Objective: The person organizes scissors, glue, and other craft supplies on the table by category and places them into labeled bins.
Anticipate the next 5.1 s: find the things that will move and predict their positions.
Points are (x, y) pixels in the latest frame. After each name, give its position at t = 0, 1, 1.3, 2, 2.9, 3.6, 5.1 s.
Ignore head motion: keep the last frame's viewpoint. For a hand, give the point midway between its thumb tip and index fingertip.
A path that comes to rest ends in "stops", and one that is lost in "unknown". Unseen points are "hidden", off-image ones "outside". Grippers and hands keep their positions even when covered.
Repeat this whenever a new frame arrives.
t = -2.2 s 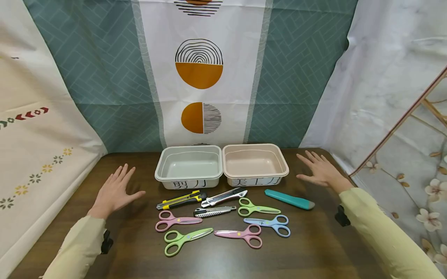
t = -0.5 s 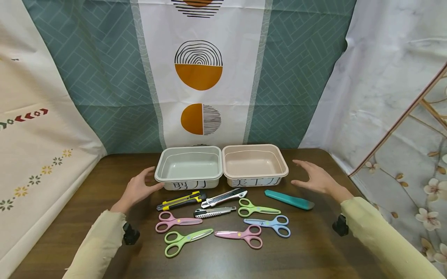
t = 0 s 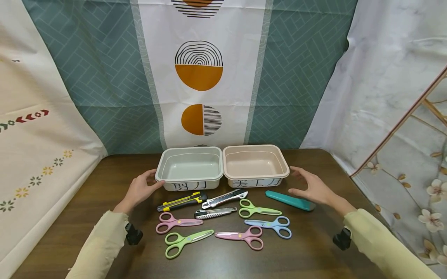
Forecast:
blue scissors: (270, 225) (270, 225) (270, 225) (270, 225) (270, 222) (263, 210) (229, 178)
right hand: (288, 179) (279, 213) (278, 220) (278, 229) (279, 225) (272, 211) (238, 178)

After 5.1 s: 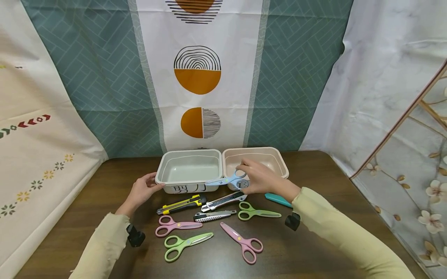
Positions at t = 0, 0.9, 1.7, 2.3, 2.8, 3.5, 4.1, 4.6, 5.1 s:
blue scissors: (228, 181) (218, 171) (212, 166) (209, 167) (207, 167) (205, 170) (205, 173) (200, 180) (200, 180)
right hand: (236, 180) (224, 170) (218, 165) (213, 166) (211, 167) (208, 171) (207, 172) (206, 170) (216, 167)

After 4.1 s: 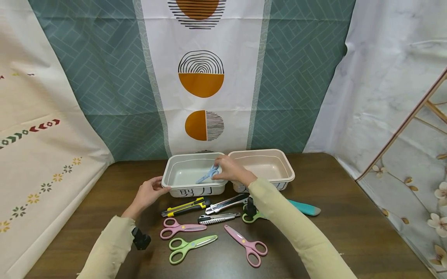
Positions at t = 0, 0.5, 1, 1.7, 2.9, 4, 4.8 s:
blue scissors: (209, 174) (204, 182) stops
right hand: (211, 174) (210, 171) (220, 169) (241, 183) (266, 204) (270, 216) (271, 218)

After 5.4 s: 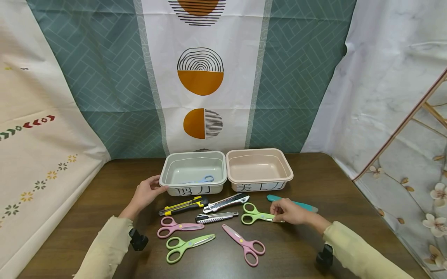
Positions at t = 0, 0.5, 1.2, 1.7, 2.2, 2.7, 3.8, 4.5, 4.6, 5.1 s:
green scissors: (260, 215) (260, 213) (255, 201) (247, 189) (236, 177) (226, 168) (207, 168) (201, 171) (200, 171) (198, 177)
right hand: (271, 220) (272, 217) (268, 203) (259, 190) (249, 178) (238, 170) (218, 168) (211, 169) (210, 170) (207, 173)

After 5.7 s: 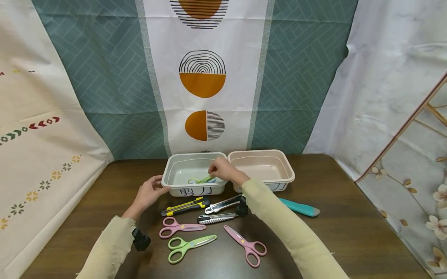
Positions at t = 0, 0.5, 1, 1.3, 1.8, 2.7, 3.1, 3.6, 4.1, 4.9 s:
right hand: (207, 175) (203, 171) (209, 170) (216, 178) (230, 198) (239, 235) (243, 243) (246, 250) (249, 249) (249, 240)

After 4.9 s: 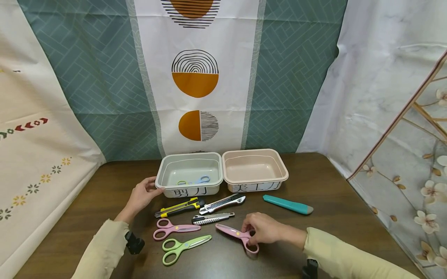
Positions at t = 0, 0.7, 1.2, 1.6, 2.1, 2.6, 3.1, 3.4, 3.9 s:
pink scissors: (241, 235) (237, 219) (230, 205) (225, 193) (219, 181) (214, 173) (210, 171) (207, 170) (205, 171)
right hand: (244, 239) (240, 224) (232, 209) (227, 197) (220, 182) (216, 175) (213, 172) (210, 172) (206, 173)

